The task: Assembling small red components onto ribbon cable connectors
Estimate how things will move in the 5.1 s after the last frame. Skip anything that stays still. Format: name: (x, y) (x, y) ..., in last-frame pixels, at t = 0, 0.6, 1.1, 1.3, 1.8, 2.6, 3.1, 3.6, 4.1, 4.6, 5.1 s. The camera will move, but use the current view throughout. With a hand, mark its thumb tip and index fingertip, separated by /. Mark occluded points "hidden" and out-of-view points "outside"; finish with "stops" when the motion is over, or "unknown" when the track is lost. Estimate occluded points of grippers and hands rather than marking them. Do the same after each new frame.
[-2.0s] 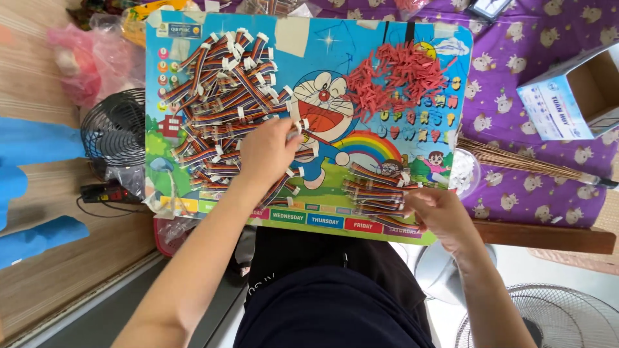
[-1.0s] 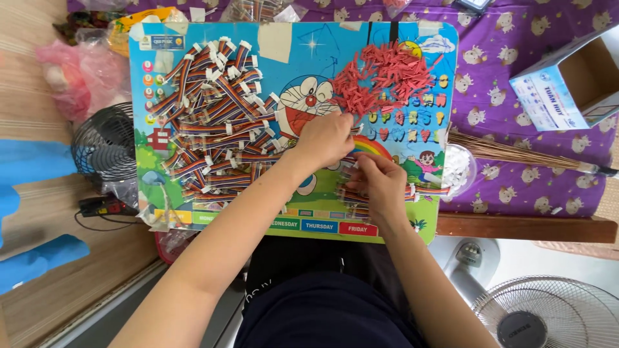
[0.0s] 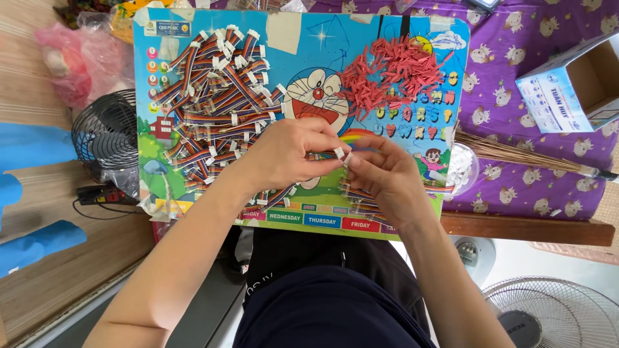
striped ribbon cable with white connector: (325, 155) (320, 164) (323, 166) (323, 159) (320, 176) (369, 190) hidden hidden hidden hidden hidden
striped ribbon cable with white connector: hidden hidden hidden hidden hidden (370, 194) (353, 177) (336, 160) hidden hidden hidden
striped ribbon cable with white connector: hidden hidden hidden hidden hidden (242, 119) (315, 165) (344, 113) (335, 129) (327, 157) (323, 166)
left hand: (342, 162)/(346, 152) (339, 169)/(344, 163) (345, 171)/(347, 160) (342, 164)/(351, 149) (332, 182)/(346, 167) (256, 129)/(248, 118) (323, 169)/(326, 165) (349, 125)/(344, 116) (348, 140)/(351, 126) (339, 158)/(347, 152) (342, 172)/(348, 160)
right hand: (352, 162)/(356, 145) (346, 164)/(335, 167) (347, 162)/(335, 167) (356, 162)/(345, 163) (345, 177)/(335, 174) (391, 187)/(390, 193) (342, 162)/(336, 153) (361, 153)/(357, 148) (357, 140)/(353, 132) (348, 160)/(344, 153) (348, 168)/(338, 166)

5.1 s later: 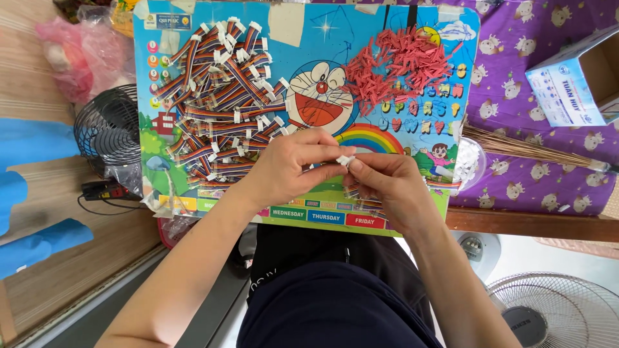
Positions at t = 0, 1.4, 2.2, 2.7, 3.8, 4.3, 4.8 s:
striped ribbon cable with white connector: hidden hidden (340, 171) (352, 152) (351, 181) (347, 185) hidden
striped ribbon cable with white connector: (327, 163) (323, 175) hidden hidden hidden hidden hidden
striped ribbon cable with white connector: hidden hidden (332, 158) (358, 110) (341, 146) (332, 157) (329, 162)
left hand: (346, 169)/(352, 157) (336, 182)/(344, 165) (327, 151)/(330, 152) (353, 118)/(353, 109) (353, 152)/(359, 143) (351, 165)/(353, 151) (347, 166)/(348, 152)
right hand: (352, 165)/(342, 162) (340, 178)/(334, 171) (343, 146)/(339, 144) (376, 153)/(371, 143) (361, 154)/(370, 119) (357, 161)/(348, 163) (351, 162)/(341, 165)

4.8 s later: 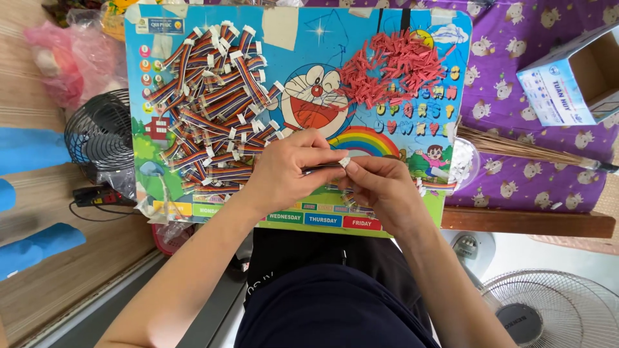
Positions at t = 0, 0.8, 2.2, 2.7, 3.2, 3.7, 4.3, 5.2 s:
striped ribbon cable with white connector: hidden hidden (327, 154) hidden hidden hidden hidden (340, 145)
striped ribbon cable with white connector: hidden hidden (352, 111) (348, 123) (323, 152) (314, 162) (310, 170) hidden
left hand: (344, 171)/(345, 157) (334, 180)/(344, 168) (350, 119)/(352, 108) (351, 129)/(354, 122) (337, 161)/(343, 149) (333, 171)/(336, 159) (322, 173)/(331, 159) (336, 143)/(333, 135)
right hand: (348, 166)/(338, 169) (343, 179)/(335, 173) (341, 152)/(335, 146) (352, 132)/(350, 131) (340, 158)/(336, 157) (334, 162)/(327, 166) (335, 167)/(331, 163) (356, 140)/(358, 127)

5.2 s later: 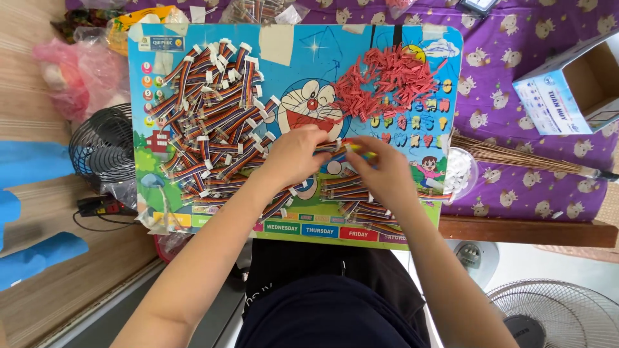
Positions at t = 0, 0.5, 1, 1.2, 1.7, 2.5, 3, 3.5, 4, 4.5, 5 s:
striped ribbon cable with white connector: (334, 158) (327, 156) (321, 180) (323, 184) (331, 195) (320, 195) (314, 195) (341, 184) (324, 187) (319, 158) hidden
striped ribbon cable with white connector: (327, 146) (332, 115) (316, 140) (317, 161) (309, 179) (301, 194) (295, 180) hidden hidden hidden hidden
striped ribbon cable with white connector: hidden hidden hidden hidden hidden hidden hidden (295, 175) (307, 123) (316, 123) (311, 168)
left hand: (330, 155)/(328, 147) (332, 123)/(327, 119) (335, 154)/(333, 139) (337, 163)/(333, 150) (327, 179)/(332, 167) (316, 192)/(328, 173) (311, 183)/(314, 171) (295, 181)/(301, 171) (317, 134)/(320, 125) (324, 138)/(326, 125) (324, 179)/(330, 163)
right hand: (349, 153)/(351, 140) (344, 144)/(344, 141) (332, 159)/(329, 159) (339, 161)/(335, 163) (333, 177)/(329, 170) (330, 193)/(326, 185) (338, 200)/(332, 200) (354, 177)/(354, 185) (349, 171)/(347, 166) (338, 153)/(335, 148) (336, 172)/(342, 145)

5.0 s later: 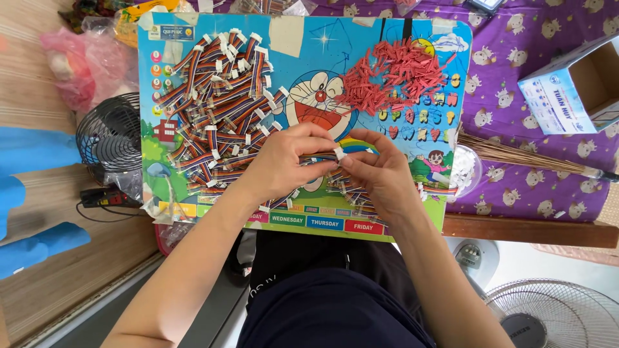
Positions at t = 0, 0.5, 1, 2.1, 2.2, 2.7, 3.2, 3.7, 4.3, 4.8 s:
striped ribbon cable with white connector: hidden hidden hidden (320, 139) (320, 143) (318, 158) (318, 159) (318, 160) (327, 163) hidden
striped ribbon cable with white connector: hidden hidden hidden (282, 136) (306, 137) (345, 101) (326, 105) (322, 106) (328, 128) (333, 170)
left hand: (335, 167)/(341, 151) (337, 166)/(342, 153) (328, 164)/(337, 153) (299, 145)/(297, 132) (323, 148)/(320, 135) (339, 105)/(349, 102) (327, 117)/(322, 114) (328, 115)/(326, 102) (350, 135)/(346, 127) (347, 164)/(353, 160)
right hand: (345, 161)/(351, 135) (344, 161)/(336, 161) (350, 167)/(345, 165) (334, 159)/(333, 137) (308, 159)/(312, 126) (352, 148)/(349, 139) (337, 150)/(341, 148) (347, 155)/(346, 147) (348, 138)/(344, 139) (354, 151)/(345, 155)

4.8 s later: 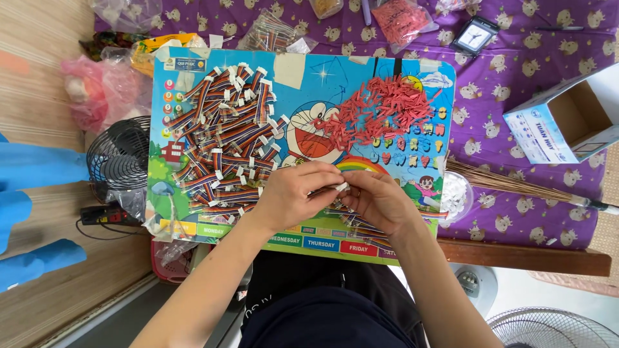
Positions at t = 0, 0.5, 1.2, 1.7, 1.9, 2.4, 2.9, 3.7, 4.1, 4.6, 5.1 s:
striped ribbon cable with white connector: hidden hidden hidden hidden hidden (370, 205) (344, 169) hidden hidden hidden (351, 185)
striped ribbon cable with white connector: (327, 190) (314, 186) (313, 194) (314, 191) (317, 195) hidden hidden hidden hidden hidden hidden
striped ribbon cable with white connector: hidden hidden hidden hidden hidden (269, 116) (309, 167) (326, 160) (306, 203) (304, 206) (282, 215)
left hand: (339, 185)/(345, 182) (331, 193)/(336, 180) (328, 195)/(333, 186) (324, 193)/(330, 183) (327, 199)/(333, 186) (293, 122)/(281, 117) (319, 182)/(322, 176) (330, 170)/(337, 156) (317, 214)/(321, 201) (317, 210)/(319, 203) (288, 223)/(286, 221)
right hand: (347, 174)/(339, 178) (339, 188)/(344, 168) (334, 192)/(328, 189) (337, 192)/(334, 184) (330, 198)/(325, 190) (396, 201)/(391, 206) (364, 173)/(360, 157) (333, 171)/(332, 170) (324, 209)/(325, 191) (324, 208)/(325, 209) (365, 193)/(369, 194)

